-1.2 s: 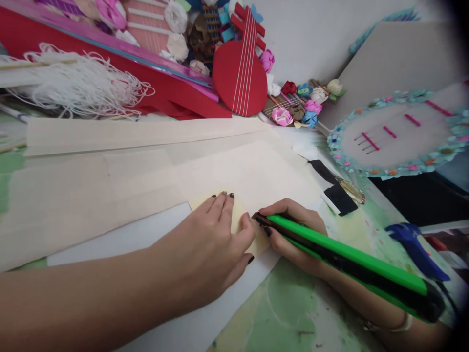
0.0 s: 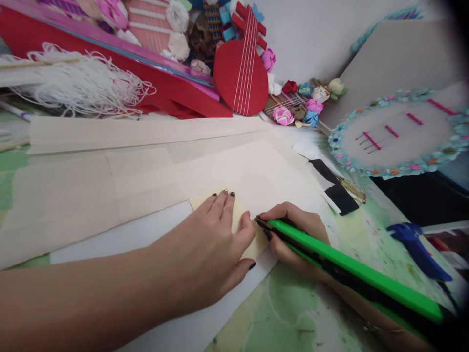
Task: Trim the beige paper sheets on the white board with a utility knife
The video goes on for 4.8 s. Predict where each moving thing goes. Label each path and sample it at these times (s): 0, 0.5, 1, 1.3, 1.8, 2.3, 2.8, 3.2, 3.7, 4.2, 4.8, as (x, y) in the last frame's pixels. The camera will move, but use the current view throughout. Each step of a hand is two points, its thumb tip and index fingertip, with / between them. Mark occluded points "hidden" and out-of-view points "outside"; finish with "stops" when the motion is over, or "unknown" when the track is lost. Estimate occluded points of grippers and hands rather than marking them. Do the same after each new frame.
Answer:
green utility knife: (346, 272) (347, 270) (346, 279) (348, 281) (347, 279) (351, 280) (353, 283) (355, 284) (358, 283) (371, 258) (365, 225)
left hand: (250, 258)/(247, 217) (250, 259)/(247, 218) (249, 258)/(247, 218) (250, 258)/(247, 218) (250, 257)/(247, 218) (250, 259)/(247, 219) (250, 258)/(246, 220) (250, 258)/(246, 220) (249, 258)/(246, 219) (224, 240)/(243, 217) (252, 260)/(248, 215)
right hand: (274, 235)/(265, 223) (278, 235)/(268, 225) (279, 239)/(268, 228) (282, 241)/(271, 232) (286, 243)/(275, 236) (289, 246)/(278, 239) (294, 250)/(281, 245) (298, 252)/(283, 247) (299, 253)/(286, 248) (303, 246)/(296, 236) (297, 200)/(295, 194)

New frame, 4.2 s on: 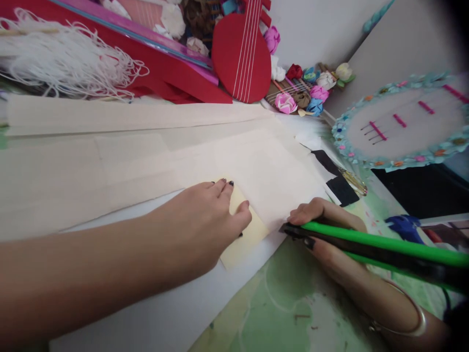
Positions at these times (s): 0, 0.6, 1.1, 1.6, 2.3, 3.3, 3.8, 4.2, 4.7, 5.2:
green utility knife: (374, 248) (370, 215) (297, 142) (261, 135) (247, 134) (238, 145) (240, 146) (243, 145) stops
left hand: (222, 229)/(242, 207) (250, 249)/(246, 204) (254, 255)/(248, 206) stops
right hand: (303, 236)/(296, 226) (299, 189)/(296, 184) (233, 144)/(235, 131) (233, 130)/(230, 134) (212, 150)/(228, 152) (206, 155)/(222, 165) (206, 158)/(225, 164) (209, 157)/(228, 164) (210, 156)/(230, 164) (213, 155)/(232, 162)

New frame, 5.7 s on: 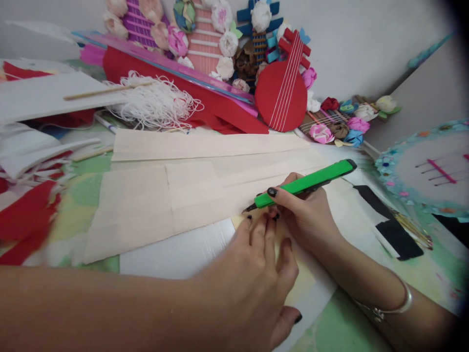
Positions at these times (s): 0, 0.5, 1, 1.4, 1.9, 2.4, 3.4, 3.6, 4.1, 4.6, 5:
green utility knife: (303, 184) (304, 183) (305, 182) (306, 182) (307, 182) stops
right hand: (268, 190)/(281, 197) (270, 189)/(284, 196) (272, 188)/(284, 196) (272, 189)/(285, 196) (274, 188)/(287, 195) (275, 185)/(286, 196) (274, 187)/(286, 196) (275, 187)/(287, 195) (278, 185)/(290, 194) stops

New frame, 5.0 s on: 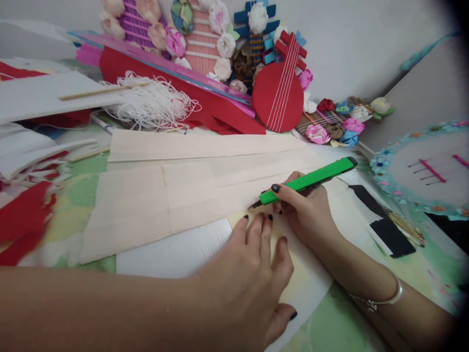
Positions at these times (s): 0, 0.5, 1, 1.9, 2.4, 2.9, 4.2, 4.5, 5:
green utility knife: (305, 181) (308, 180) (309, 179) (310, 179) (311, 178) stops
right hand: (274, 185)/(285, 195) (276, 184)/(289, 195) (277, 183)/(290, 194) (279, 184)/(291, 192) (278, 182)/(290, 192) (279, 182)/(292, 190) stops

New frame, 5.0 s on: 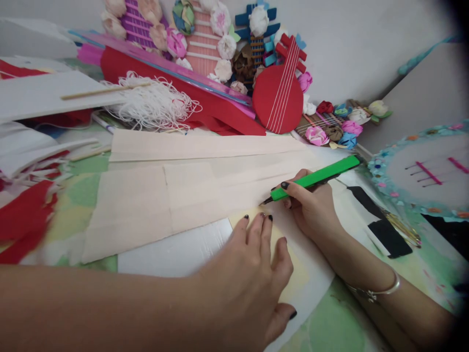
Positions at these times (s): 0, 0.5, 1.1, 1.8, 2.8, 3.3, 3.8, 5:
green utility knife: (313, 178) (314, 178) (314, 178) (316, 177) (319, 177) (321, 177) (325, 178) (360, 174)
pale yellow card: (270, 258) (270, 258) (270, 258) (270, 258) (270, 258) (232, 320) (186, 309) outside
left hand: (293, 306)/(283, 245) (293, 306)/(283, 246) (292, 305)/(282, 245) (293, 305)/(283, 245) (291, 304)/(281, 244) outside/(260, 313) outside/(215, 295) unknown
right hand: (281, 184)/(295, 190) (283, 184)/(297, 189) (283, 182)/(298, 190) (284, 182)/(299, 189) (296, 172)/(308, 184) (299, 170)/(302, 172) (312, 164)/(307, 166) (337, 152)/(334, 155)

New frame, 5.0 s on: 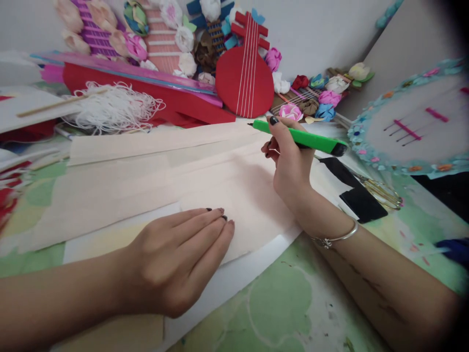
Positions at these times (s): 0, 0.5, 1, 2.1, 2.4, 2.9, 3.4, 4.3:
green utility knife: (299, 138) (320, 128) (326, 120) (291, 246) stops
right hand: (272, 119)/(273, 124) (287, 105)/(287, 109) (280, 95)/(282, 92) (267, 258)/(269, 227) stops

